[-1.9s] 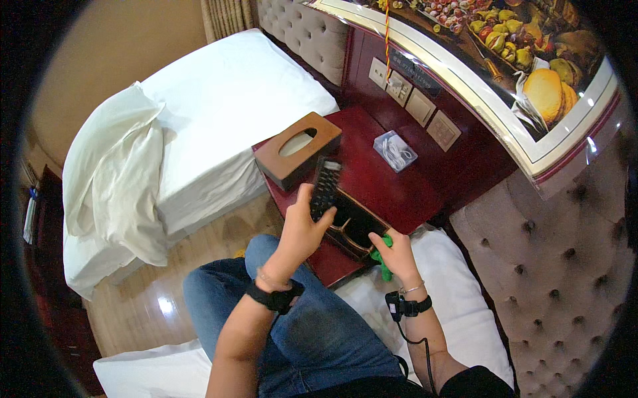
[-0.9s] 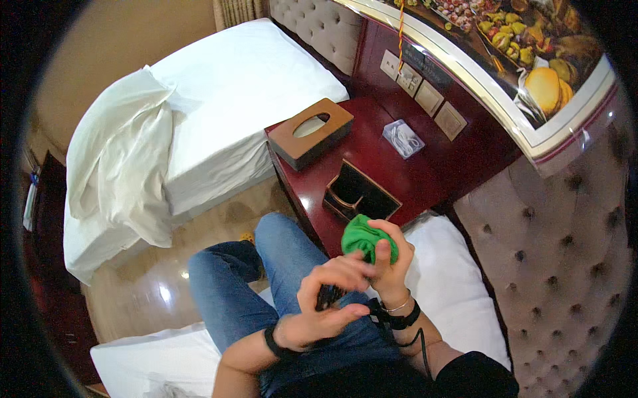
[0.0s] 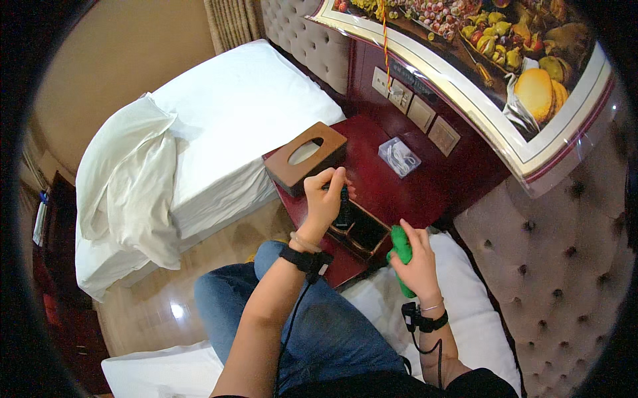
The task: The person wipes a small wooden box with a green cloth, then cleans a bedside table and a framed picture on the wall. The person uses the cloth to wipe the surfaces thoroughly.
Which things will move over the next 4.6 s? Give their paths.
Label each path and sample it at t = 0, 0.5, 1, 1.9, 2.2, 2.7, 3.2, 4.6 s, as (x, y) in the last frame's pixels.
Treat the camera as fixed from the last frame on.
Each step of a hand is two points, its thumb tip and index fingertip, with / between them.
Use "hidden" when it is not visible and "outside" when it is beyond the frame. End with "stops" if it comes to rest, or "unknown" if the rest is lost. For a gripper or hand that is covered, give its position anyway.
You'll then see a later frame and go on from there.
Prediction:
black remote control: (343, 207) (438, 174) stops
green cloth: (402, 254) (387, 254) (414, 242) (448, 237) (424, 250) (423, 227) (394, 189) (406, 207)
dark wooden organizer box: (360, 230) (351, 225) (382, 212) (439, 193) (442, 192) stops
brown tissue box: (305, 156) (305, 156) (304, 158) (304, 161) (305, 161) (305, 160) (305, 160) (331, 143)
clear plastic box with white cables: (399, 156) (399, 156) (399, 156) (399, 156) (399, 156) (399, 156) (398, 152) (405, 170)
left hand: (341, 167)/(347, 185) (330, 169)/(326, 172) (302, 190)/(295, 168) (301, 193)/(294, 169) (300, 193)/(293, 170) (299, 193)/(293, 170) (303, 194)/(295, 171) (338, 170)/(326, 152)
right hand: (397, 252)/(404, 224) (381, 226)/(388, 231) (419, 213)/(423, 220) (462, 206)/(479, 195) (429, 224)/(439, 215) (426, 199)/(431, 205) (396, 169)/(400, 168) (389, 182)/(399, 169)

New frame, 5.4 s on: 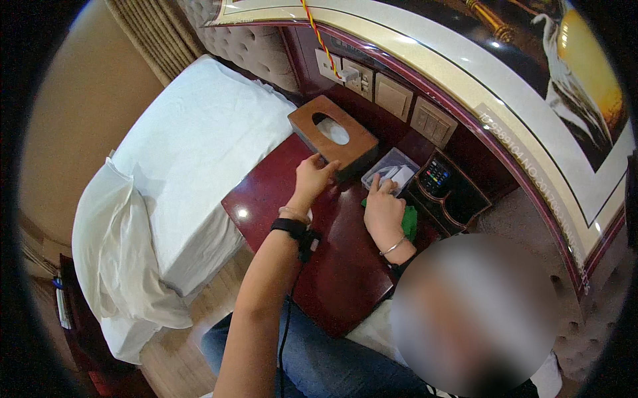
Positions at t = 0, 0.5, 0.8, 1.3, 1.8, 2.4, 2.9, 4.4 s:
green cloth: (407, 222) (406, 219) (405, 213) (278, 292) (246, 267) (407, 75) (407, 113) (402, 123)
left hand: (336, 163)/(327, 158) (355, 149)/(337, 148) (349, 170)/(333, 159) (283, 309)/(271, 268) (254, 269)/(261, 262) (279, 260)/(289, 258) (269, 256)/(277, 256) (389, 95)/(389, 73)
right hand: (379, 195)/(381, 175) (378, 197)/(382, 172) (377, 195)/(380, 168) (262, 270)/(260, 254) (237, 271)/(234, 238) (405, 90)/(396, 73) (409, 108)/(396, 86) (394, 97)/(394, 62)

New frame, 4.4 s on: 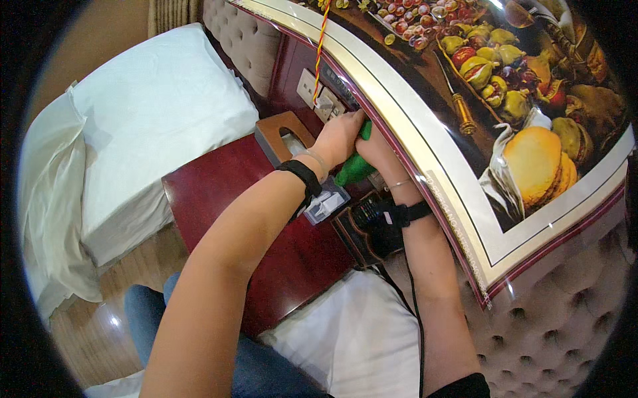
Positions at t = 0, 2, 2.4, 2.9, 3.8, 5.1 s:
green cloth: (357, 162) (146, 304) (116, 254) (83, 122) outside hidden
left hand: (356, 136)/(364, 118) (118, 270)/(131, 246) (106, 173)/(133, 165) (58, 103)/(93, 99) outside unknown
right hand: (359, 139)/(372, 110) (196, 308)/(187, 288) (152, 254)/(155, 244) (129, 143)/(132, 139) outside unknown

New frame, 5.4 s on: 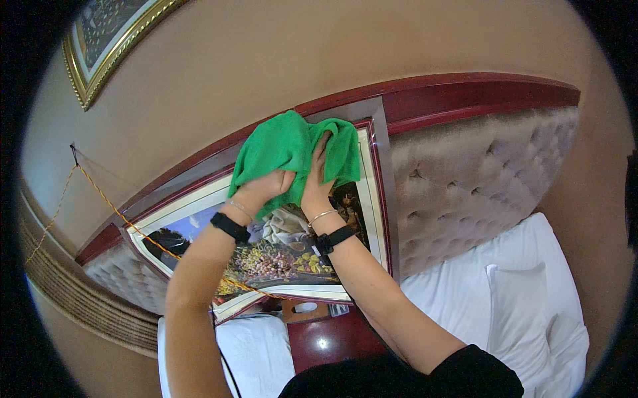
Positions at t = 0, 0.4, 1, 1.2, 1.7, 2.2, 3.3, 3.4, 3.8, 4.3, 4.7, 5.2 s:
green cloth: (294, 154) (316, 130) (284, 164) (272, 200) (291, 224) (256, 171) (295, 239) (294, 234) (293, 186) (358, 159) (362, 184) (367, 222)
left hand: (295, 165)/(295, 142) (326, 144)/(328, 124) (285, 180)/(285, 162) (276, 212)/(274, 200) (294, 236)/(292, 224) (259, 185)/(257, 170) (294, 249)/(291, 238) (294, 245)/(292, 235) (293, 201)/(287, 183) (359, 175)/(357, 162) (364, 200)/(364, 191) (368, 235)/(366, 231)
right hand: (310, 154)/(324, 130) (330, 131)/(362, 112) (300, 161)/(317, 142) (281, 200)/(287, 179) (319, 220)/(324, 208) (276, 166)/(276, 149) (307, 234)/(311, 224) (306, 232)/(309, 221) (314, 176)/(318, 162) (371, 155)/(379, 134) (370, 188)/(374, 174) (378, 233)/(378, 226)

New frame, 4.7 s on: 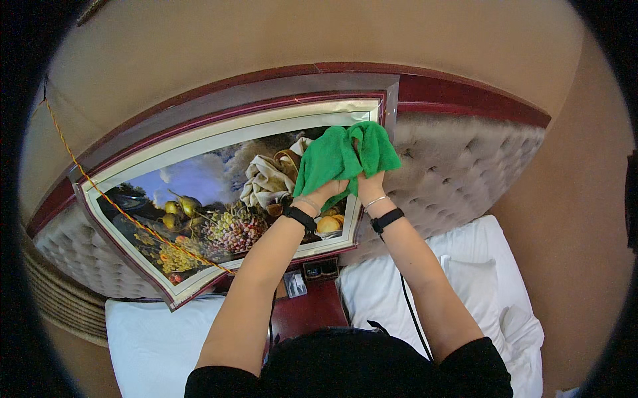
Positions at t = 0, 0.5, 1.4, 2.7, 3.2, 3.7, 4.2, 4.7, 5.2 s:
green cloth: (346, 156) (339, 197) (330, 249) (358, 130) (394, 136) (429, 137) (417, 137) (443, 129) (488, 101)
left hand: (349, 171)/(348, 163) (343, 209)/(339, 205) (332, 258)/(330, 251) (356, 147)/(359, 126) (402, 152)/(401, 138) (452, 148)/(449, 131) (437, 149)/(429, 138) (461, 140)/(457, 128) (509, 129)/(501, 109)
right hand: (352, 162)/(357, 149) (349, 209)/(348, 203) (338, 253)/(334, 241) (368, 124)/(375, 106) (401, 133)/(400, 122) (435, 134)/(436, 126) (430, 137)/(423, 129) (459, 125)/(456, 114) (488, 111)/(489, 98)

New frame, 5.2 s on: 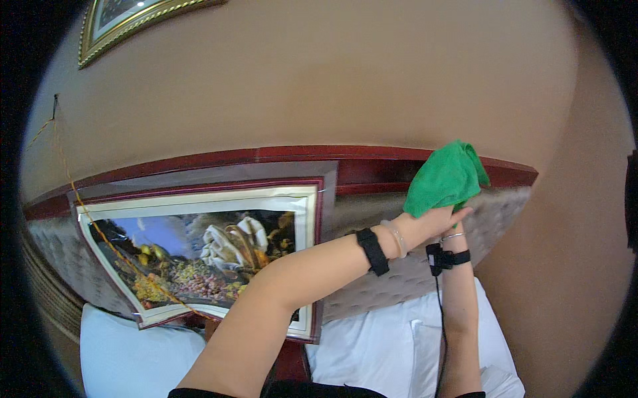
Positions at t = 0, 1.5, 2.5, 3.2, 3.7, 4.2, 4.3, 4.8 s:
green cloth: (447, 179) (117, 194) (181, 183) (97, 198) (153, 211) (222, 281) (230, 282) (128, 208)
left hand: (464, 212)/(458, 189) (113, 201)/(112, 195) (184, 178)/(189, 171) (92, 184)/(90, 176) (164, 221)/(159, 207) (223, 286)/(222, 272) (235, 288)/(228, 272) (135, 215)/(123, 199)
right hand: (447, 190)/(451, 174) (107, 201)/(111, 184) (197, 176)/(199, 156) (101, 187)/(96, 177) (171, 213)/(162, 191) (229, 282)/(231, 274) (239, 283)/(240, 271) (126, 212)/(118, 192)

